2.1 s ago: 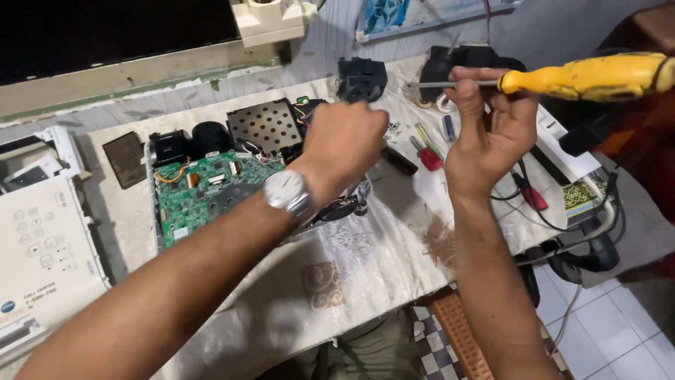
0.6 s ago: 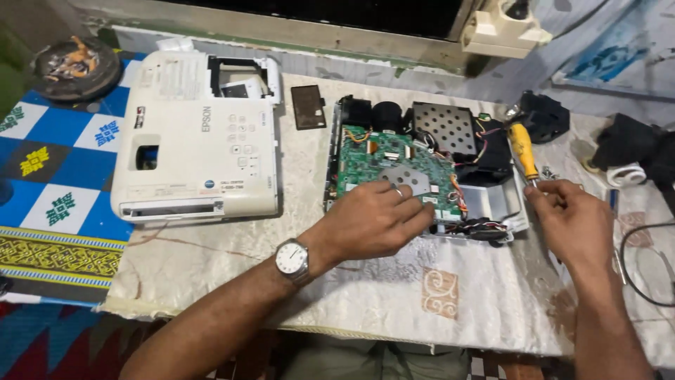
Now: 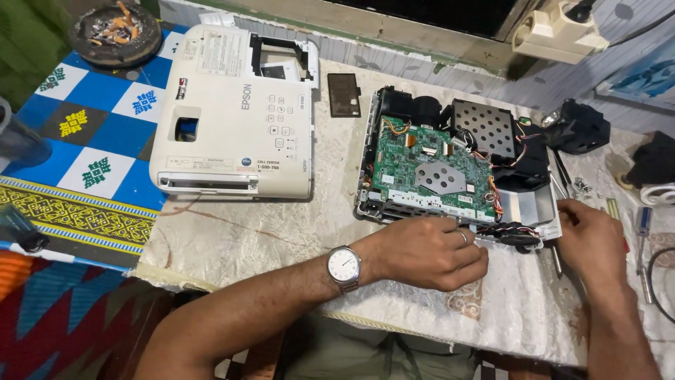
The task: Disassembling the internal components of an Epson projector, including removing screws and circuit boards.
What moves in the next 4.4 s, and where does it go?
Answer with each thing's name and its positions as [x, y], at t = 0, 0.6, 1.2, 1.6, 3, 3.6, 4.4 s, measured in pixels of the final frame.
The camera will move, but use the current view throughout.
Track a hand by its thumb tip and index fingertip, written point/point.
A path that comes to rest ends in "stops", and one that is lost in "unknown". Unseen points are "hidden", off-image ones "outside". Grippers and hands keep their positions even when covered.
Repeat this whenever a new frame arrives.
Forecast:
left hand: [474, 256]/[472, 257] [470, 297]/[474, 303] [456, 273]/[457, 278] [476, 297]/[475, 303] [379, 140]/[370, 135] [377, 142]/[375, 136] [377, 142]/[374, 139]
right hand: [563, 215]/[556, 206] [349, 326]/[340, 270] [387, 298]/[368, 251] [385, 308]/[368, 253] [392, 125]/[400, 134] [395, 122]/[397, 130] [387, 133]/[399, 141]

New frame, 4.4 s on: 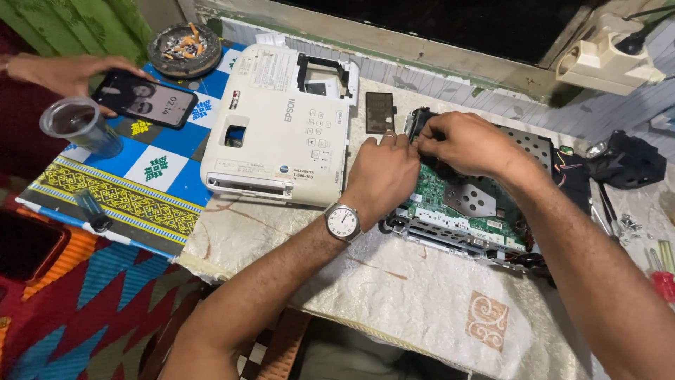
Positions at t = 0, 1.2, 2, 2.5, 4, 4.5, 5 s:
left hand: [410, 159]/[407, 156] [409, 163]/[407, 157] [419, 149]/[419, 147] [422, 158]/[424, 159] stops
right hand: [420, 151]/[432, 160] [433, 145]/[434, 160] [478, 162]/[475, 155] [445, 159]/[439, 150] [436, 158]/[436, 160] [437, 164]/[435, 160] [432, 166]/[440, 163]

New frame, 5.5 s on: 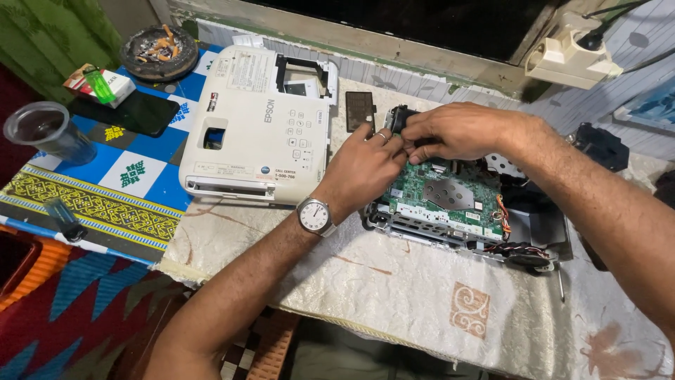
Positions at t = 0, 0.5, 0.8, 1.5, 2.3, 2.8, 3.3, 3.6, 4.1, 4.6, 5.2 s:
left hand: [399, 157]/[403, 155] [398, 159]/[403, 155] [399, 160]/[403, 157] [400, 159]/[402, 157] [399, 161]/[403, 158] [400, 160]/[403, 156] [401, 161]/[403, 156] [399, 171]/[396, 163] [401, 163]/[403, 158] stops
right hand: [409, 160]/[414, 155] [412, 156]/[407, 145] [430, 147]/[432, 143] [439, 155]/[443, 150] [440, 164]/[450, 167] [439, 165]/[455, 167] [441, 167]/[452, 166] [441, 163]/[448, 164] [431, 167]/[452, 176] stops

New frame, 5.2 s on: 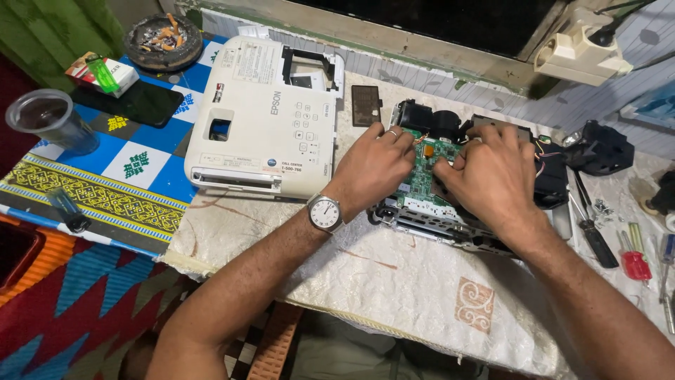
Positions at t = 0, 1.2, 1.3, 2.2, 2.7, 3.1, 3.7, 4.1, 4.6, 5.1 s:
left hand: [408, 158]/[411, 153] [407, 153]/[413, 153] [417, 155]/[426, 155] [421, 151]/[431, 152] [420, 157]/[426, 158] [423, 157]/[425, 159] [412, 158]/[418, 161] [416, 137]/[422, 137] [411, 125]/[417, 122] [420, 140]/[424, 135]
right hand: [437, 162]/[459, 176] [494, 173]/[498, 169] [499, 171]/[504, 168] [456, 153]/[473, 160] [454, 148]/[469, 147] [466, 141]/[471, 144] [468, 143]/[490, 152] [468, 160]/[468, 162] [471, 153]/[473, 157] [477, 169]/[476, 160]

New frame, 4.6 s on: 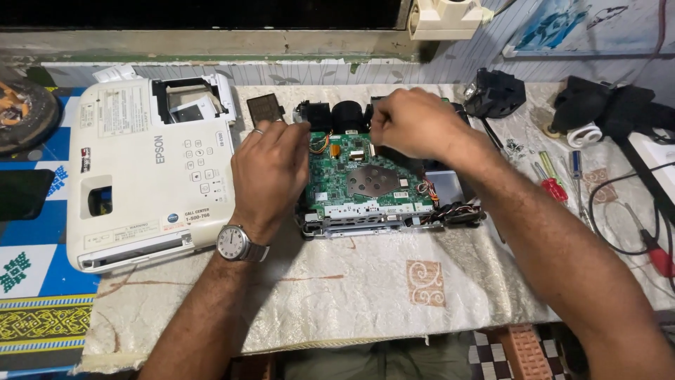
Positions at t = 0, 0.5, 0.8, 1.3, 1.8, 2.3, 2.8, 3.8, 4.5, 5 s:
left hand: [302, 135]/[309, 129] [319, 146]/[322, 139] [319, 146]/[324, 140] [351, 170]/[354, 165] [387, 209]/[384, 180] stops
right hand: [377, 140]/[381, 142] [384, 156]/[382, 145] [384, 156]/[381, 146] [411, 140]/[412, 132] [401, 155]/[402, 146] [407, 155]/[406, 145] [406, 156]/[400, 155] [421, 159]/[419, 151] [425, 147]/[427, 144] [427, 172]/[422, 169]

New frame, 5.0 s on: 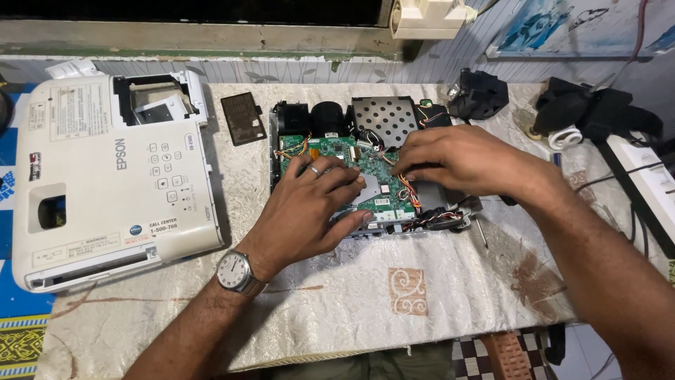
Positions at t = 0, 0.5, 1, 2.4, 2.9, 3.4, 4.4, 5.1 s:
left hand: [367, 213]/[362, 189] [368, 214]/[362, 188] [366, 213]/[363, 190] [366, 212]/[363, 190] [367, 212]/[362, 190] [365, 215]/[361, 191] [366, 214]/[361, 191] [290, 138]/[291, 147]
right hand: [409, 178]/[403, 175] [415, 168]/[415, 170] [412, 190]/[406, 182] [412, 191]/[413, 193] [425, 192]/[412, 184] [361, 141]/[362, 131] [374, 131]/[356, 150] [413, 157]/[408, 144]

